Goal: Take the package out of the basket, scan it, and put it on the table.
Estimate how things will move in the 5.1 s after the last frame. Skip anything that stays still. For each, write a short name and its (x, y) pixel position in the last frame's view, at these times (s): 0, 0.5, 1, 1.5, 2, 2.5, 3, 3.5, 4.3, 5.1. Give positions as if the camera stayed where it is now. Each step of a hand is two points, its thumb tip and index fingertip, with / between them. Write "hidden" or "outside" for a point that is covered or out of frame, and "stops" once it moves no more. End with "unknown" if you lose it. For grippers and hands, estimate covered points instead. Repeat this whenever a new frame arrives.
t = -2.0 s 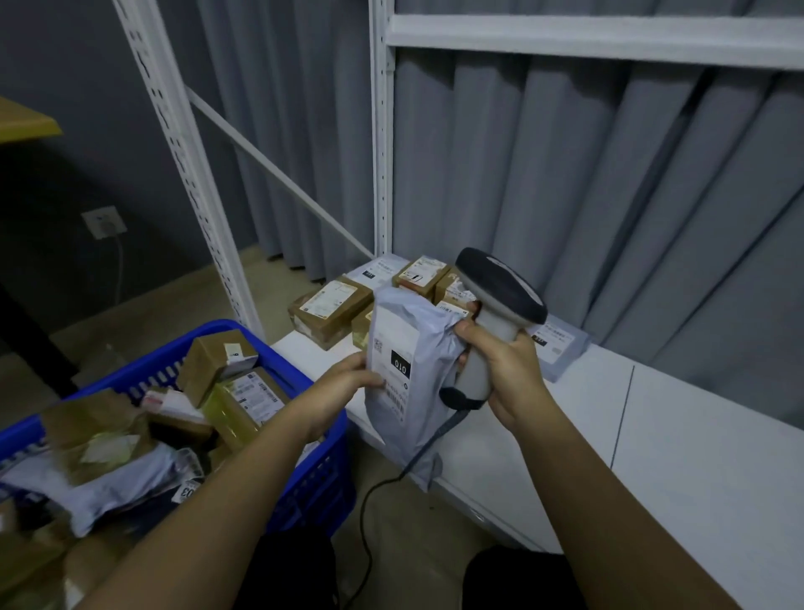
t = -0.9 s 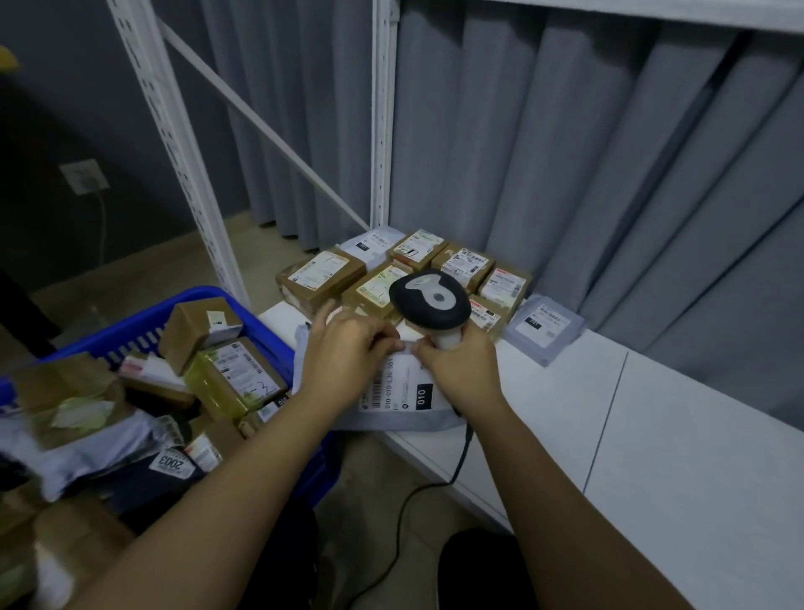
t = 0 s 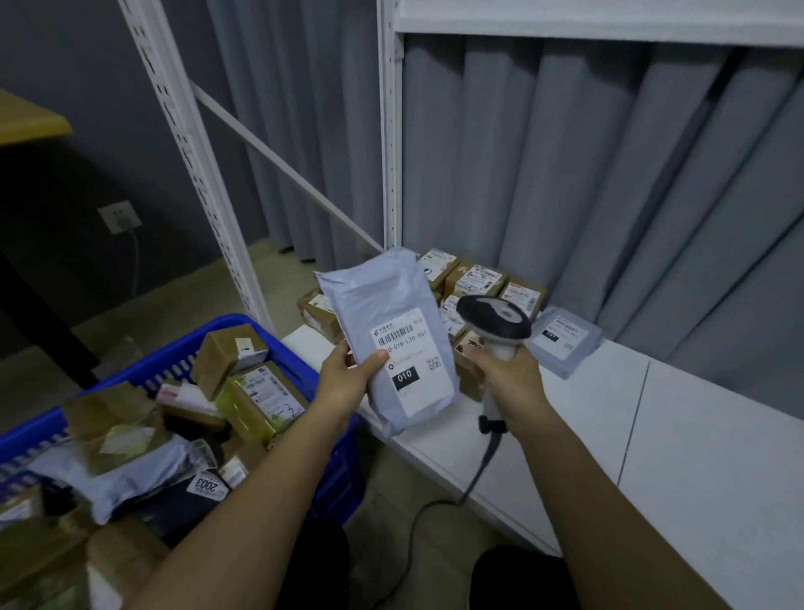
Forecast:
handheld barcode scanner: (498, 342) (481, 361) (525, 357) (673, 405) (646, 401) (462, 397) (119, 441) (115, 521) (149, 491) (426, 349)
gray plastic mailer with 010 label: (389, 340) (365, 345) (399, 366) (534, 409) (523, 399) (542, 398) stops
short yellow-taped box with 010 label: (40, 572) (40, 572) (40, 572) (40, 572) (40, 572) (40, 572) (40, 572) (29, 574) (148, 508) (322, 342)
left hand: (384, 349)/(371, 338) (359, 353)/(348, 343) (394, 366)/(383, 354) (538, 387)/(523, 376) (536, 449)/(534, 422) (386, 392)/(386, 372) outside outside (100, 545)/(61, 546) (323, 383)/(276, 339)
right hand: (465, 347)/(476, 338) (446, 378)/(460, 384) (493, 366)/(503, 371) (635, 404)/(644, 414) (617, 405)/(625, 412) (435, 411)/(444, 417) (87, 479)/(119, 459) (94, 549)/(113, 531) (117, 521)/(130, 522) (388, 363)/(401, 371)

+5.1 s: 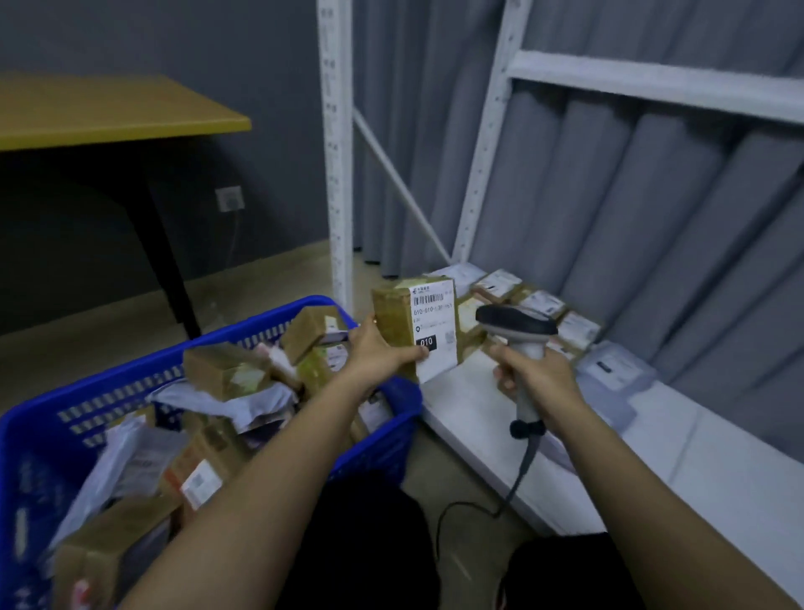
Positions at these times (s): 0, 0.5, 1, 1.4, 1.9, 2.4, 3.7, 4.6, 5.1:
handheld barcode scanner: (524, 342) (580, 385) (581, 386) (540, 353) (516, 340) (513, 339) (512, 347) (438, 342) (422, 341)
short yellow-taped box with 010 label: (417, 327) (452, 369) (447, 367) (417, 331) (417, 327) (432, 343) (397, 342) (385, 329) (385, 329)
left hand: (435, 354)/(392, 316) (460, 387)/(425, 350) (454, 377)/(416, 356) (425, 328)/(388, 329) (424, 312)/(397, 324) (445, 343)/(426, 330) (412, 361)/(404, 333) (343, 372)/(331, 351) (333, 340)/(306, 296)
right hand: (489, 348)/(498, 357) (544, 388)/(557, 404) (547, 387)/(556, 401) (514, 351)/(517, 362) (494, 337)/(495, 345) (492, 337)/(492, 345) (491, 345)/(493, 351) (418, 345)/(420, 350) (403, 347)/(404, 354)

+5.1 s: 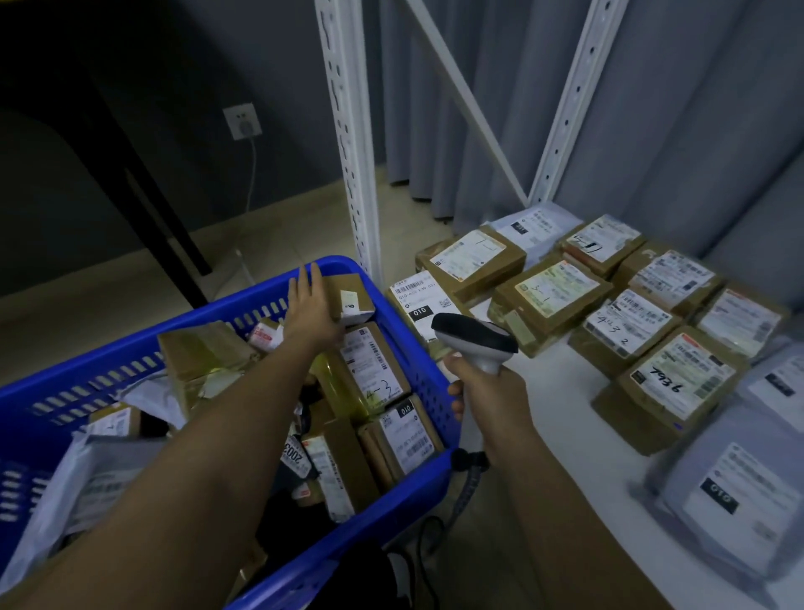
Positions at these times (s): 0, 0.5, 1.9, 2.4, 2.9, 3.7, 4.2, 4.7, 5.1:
handheld barcode scanner: (479, 356) (485, 364) (638, 446) (681, 461) outside (789, 429) (702, 401) (388, 419) (327, 410)
brown box with blue-cornered label: (342, 301) (334, 288) (406, 316) (421, 316) (535, 344) (522, 360) stops
left hand: (350, 327)/(311, 264) (334, 290)/(274, 273) (417, 395)/(348, 316) (427, 387)/(379, 339) (573, 360)/(525, 360) (535, 406)/(539, 368) (524, 380)/(521, 362) (265, 411)/(259, 385) (201, 413)/(178, 374)
right hand: (447, 363)/(447, 376) (450, 372)/(456, 386) (571, 464)/(585, 469) (615, 464)/(623, 469) (752, 427)/(764, 447) (744, 412)/(740, 424) (650, 393)/(653, 410) (350, 433)/(371, 443) (297, 421)/(316, 434)

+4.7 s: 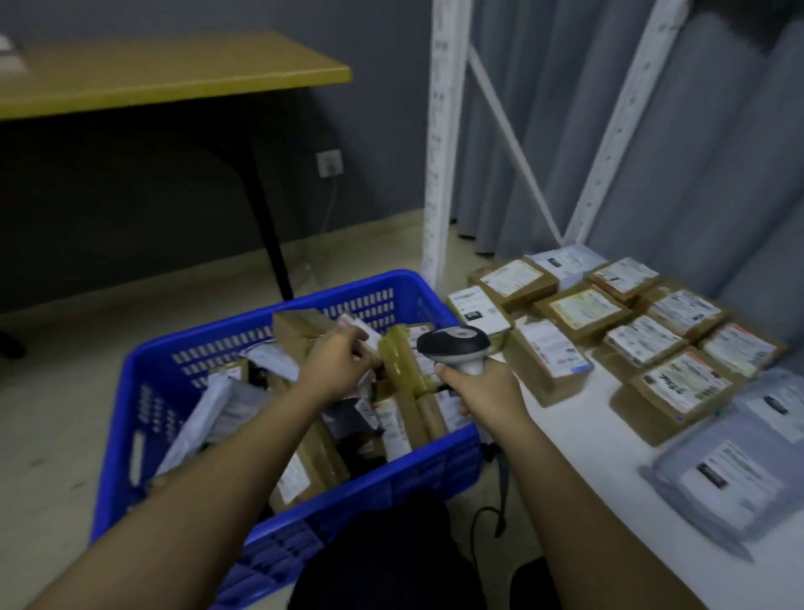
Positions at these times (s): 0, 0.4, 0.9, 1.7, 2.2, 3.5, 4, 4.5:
handheld barcode scanner: (462, 360) (413, 359) (422, 353) (505, 350) (678, 362) (635, 355) (657, 374) (718, 377)
long taped brown box with 010 label: (305, 335) (313, 338) (306, 337) (396, 324) (543, 351) (532, 342) (504, 332) (542, 358)
left hand: (371, 356)/(365, 341) (315, 361)/(301, 334) (350, 345)/(318, 324) (352, 303)/(353, 323) (485, 303)/(493, 319) (529, 365)/(501, 350) (499, 359)/(471, 337) (530, 378)/(503, 369)
right hand: (437, 366)/(449, 375) (392, 365)/(405, 375) (400, 358)/(411, 366) (476, 356)/(486, 370) (626, 361)/(648, 352) (600, 354)/(605, 356) (600, 374)/(611, 393) (666, 371)/(676, 382)

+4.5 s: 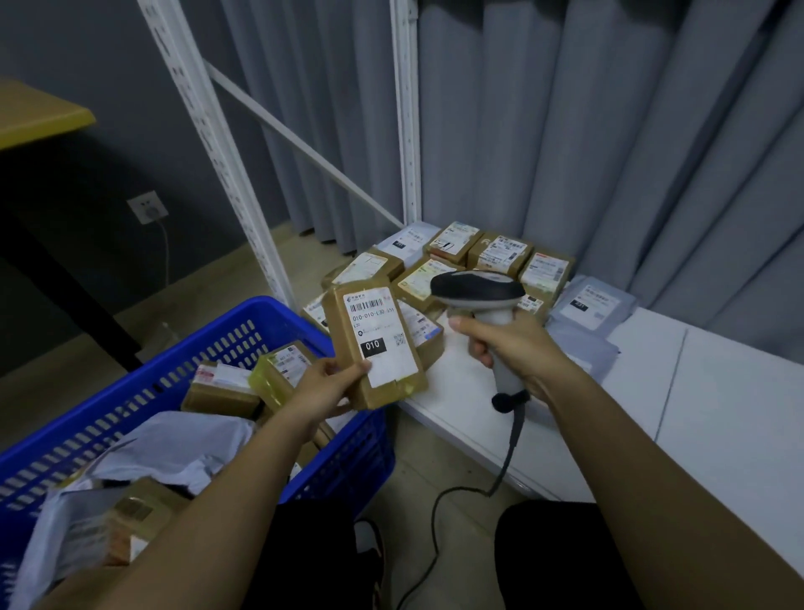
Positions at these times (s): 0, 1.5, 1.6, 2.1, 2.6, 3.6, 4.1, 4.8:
handheld barcode scanner: (487, 311) (607, 337) (609, 336) (725, 339) (795, 351) (417, 347) (330, 374) (353, 353)
long taped brown box with 010 label: (374, 342) (469, 395) (468, 381) (575, 361) (674, 326) (661, 336) stops
small flat box with red-marked label: (291, 449) (291, 449) (291, 449) (291, 449) (291, 449) (291, 449) (291, 449) (282, 410)
left hand: (369, 364)/(352, 363) (446, 382)/(441, 375) (445, 378)/(440, 369) (555, 348)/(548, 338) (662, 311)/(653, 318) (332, 384)/(331, 372) (271, 423)/(261, 405) (261, 405)/(247, 386)
right hand: (451, 320)/(464, 325) (577, 342)/(586, 339) (578, 340)/(587, 337) (686, 334)/(697, 334) (756, 340)/(762, 347) (400, 368)/(406, 360) (323, 395)/(329, 385) (343, 373)/(348, 364)

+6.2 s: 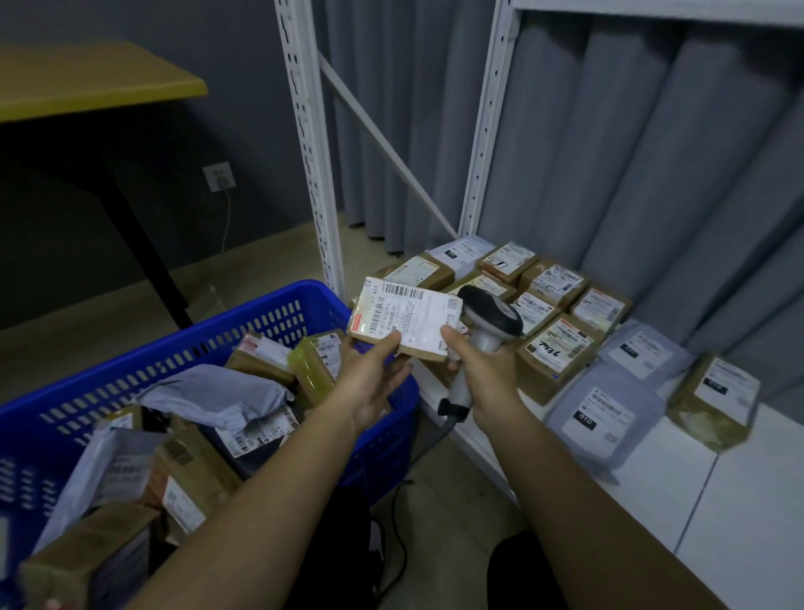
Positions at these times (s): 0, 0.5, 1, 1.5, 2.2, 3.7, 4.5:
handheld barcode scanner: (485, 333) (456, 359) (487, 354) outside (637, 440) (249, 419) (292, 392)
small flat box with red-marked label: (406, 318) (373, 356) (389, 361) (598, 396) (518, 403) (452, 413) (452, 413)
long brown box with orange mark: (191, 480) (191, 480) (191, 480) hidden hidden (112, 513) (150, 472)
left hand: (397, 339)/(374, 325) (364, 358)/(332, 328) (377, 357)/(342, 330) (576, 381)/(551, 366) (505, 382)/(498, 372) (190, 466)/(162, 444) (244, 438)/(256, 397)
right hand: (448, 329)/(456, 331) (425, 377)/(439, 379) (456, 367)/(464, 367) (797, 467)/outside (623, 441)/(632, 439) (229, 428)/(249, 408) (273, 397)/(294, 387)

